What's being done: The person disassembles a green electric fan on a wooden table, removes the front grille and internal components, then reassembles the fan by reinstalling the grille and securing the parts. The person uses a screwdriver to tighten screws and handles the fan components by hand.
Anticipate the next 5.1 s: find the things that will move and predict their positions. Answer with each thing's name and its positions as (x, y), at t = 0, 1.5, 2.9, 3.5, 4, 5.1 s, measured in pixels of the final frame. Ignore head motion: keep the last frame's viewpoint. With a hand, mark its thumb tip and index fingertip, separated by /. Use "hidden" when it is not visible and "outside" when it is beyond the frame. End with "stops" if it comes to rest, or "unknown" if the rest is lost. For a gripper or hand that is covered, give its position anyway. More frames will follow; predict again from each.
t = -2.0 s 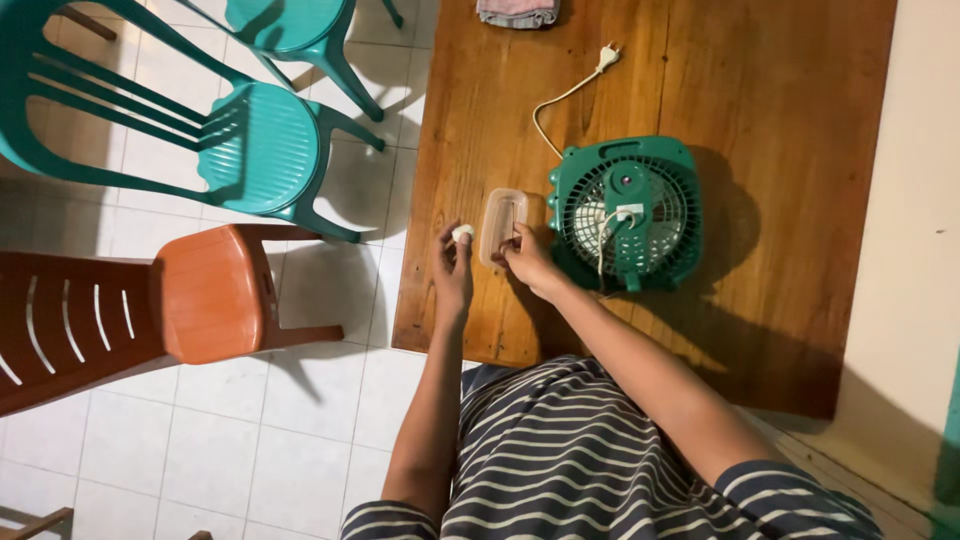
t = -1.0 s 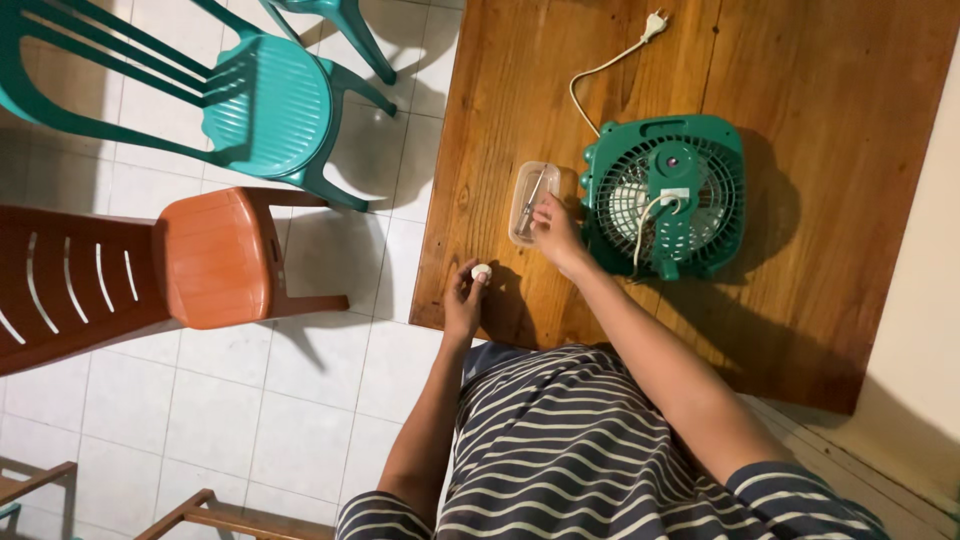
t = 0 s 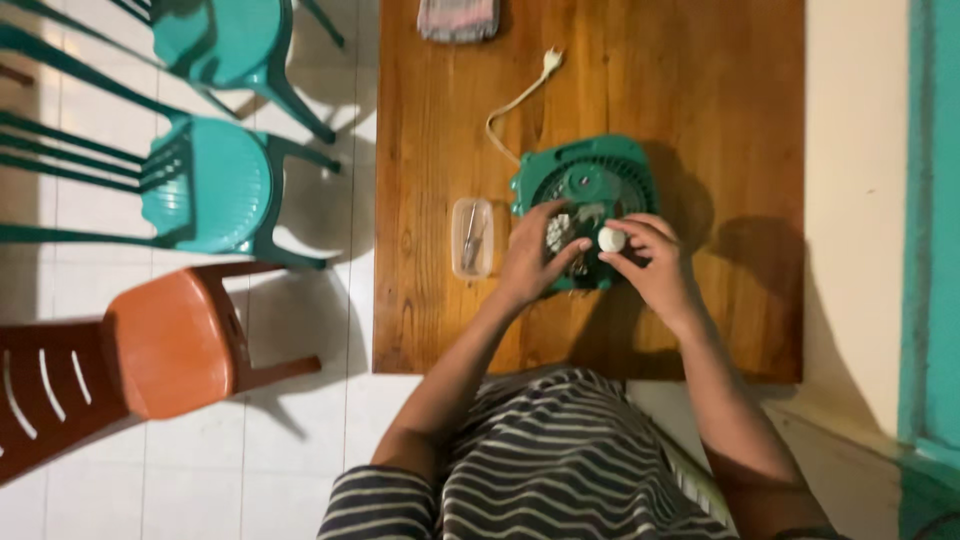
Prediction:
round white knob: (610, 239) (590, 187) stops
left hand: (586, 247)/(558, 200) (609, 257)/(550, 186) stops
right hand: (604, 254)/(609, 223) (597, 196)/(583, 178) (590, 201)/(590, 175) stops

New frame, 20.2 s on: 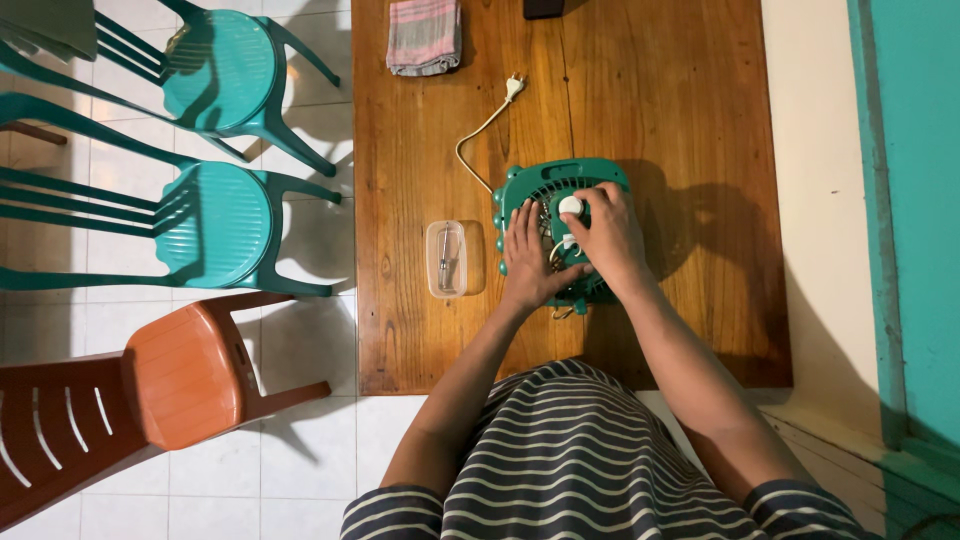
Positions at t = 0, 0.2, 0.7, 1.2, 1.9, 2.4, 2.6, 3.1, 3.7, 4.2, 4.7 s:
small screwdriver: (444, 260) (444, 260) (444, 260) (444, 260) (444, 260) (448, 252) (442, 246) (576, 259) (643, 265) (602, 248) (584, 252)
left hand: (590, 269)/(532, 205) (589, 273)/(531, 205) (588, 273)/(533, 206) (589, 276)/(530, 205) (453, 267)/(442, 243) (451, 256)/(440, 243) (448, 251)/(441, 238) (569, 257)/(565, 233) (570, 291)/(582, 259) (558, 295)/(596, 279) (561, 296)/(598, 281)
right hand: (563, 216)/(579, 194) (567, 219)/(578, 191) (568, 221)/(575, 193) (568, 221)/(573, 194) (571, 217)/(583, 194) (573, 218)/(586, 195) (573, 217)/(587, 196) (588, 292)/(586, 259) (675, 278)/(669, 259) (628, 257)/(626, 239) (603, 268)/(605, 247)

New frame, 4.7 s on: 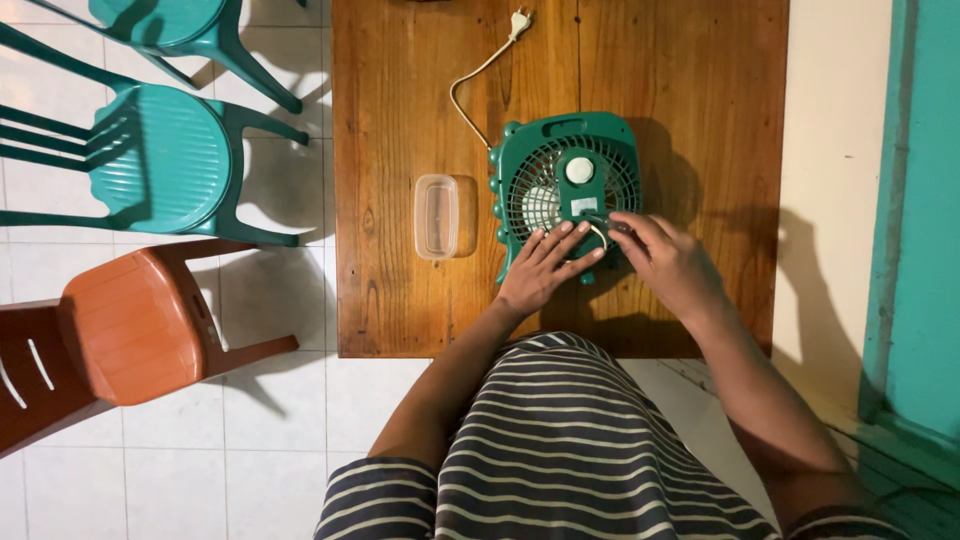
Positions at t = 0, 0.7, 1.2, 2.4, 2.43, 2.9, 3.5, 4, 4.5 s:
small screwdriver: (607, 224) (611, 222) (609, 224) (620, 224) (621, 224) (633, 221) stops
left hand: (560, 265)/(602, 252) (558, 266)/(601, 253) (560, 268)/(600, 253) (557, 279)/(591, 237) (558, 275)/(592, 236) (572, 270)/(593, 234) stops
right hand: (615, 240)/(619, 218) (596, 228)/(599, 209) (604, 234)/(596, 215) (599, 221)/(604, 203) (600, 223)/(602, 203) (599, 216)/(612, 205) (604, 222)/(616, 205) (614, 229)/(609, 210) (601, 224)/(606, 208)

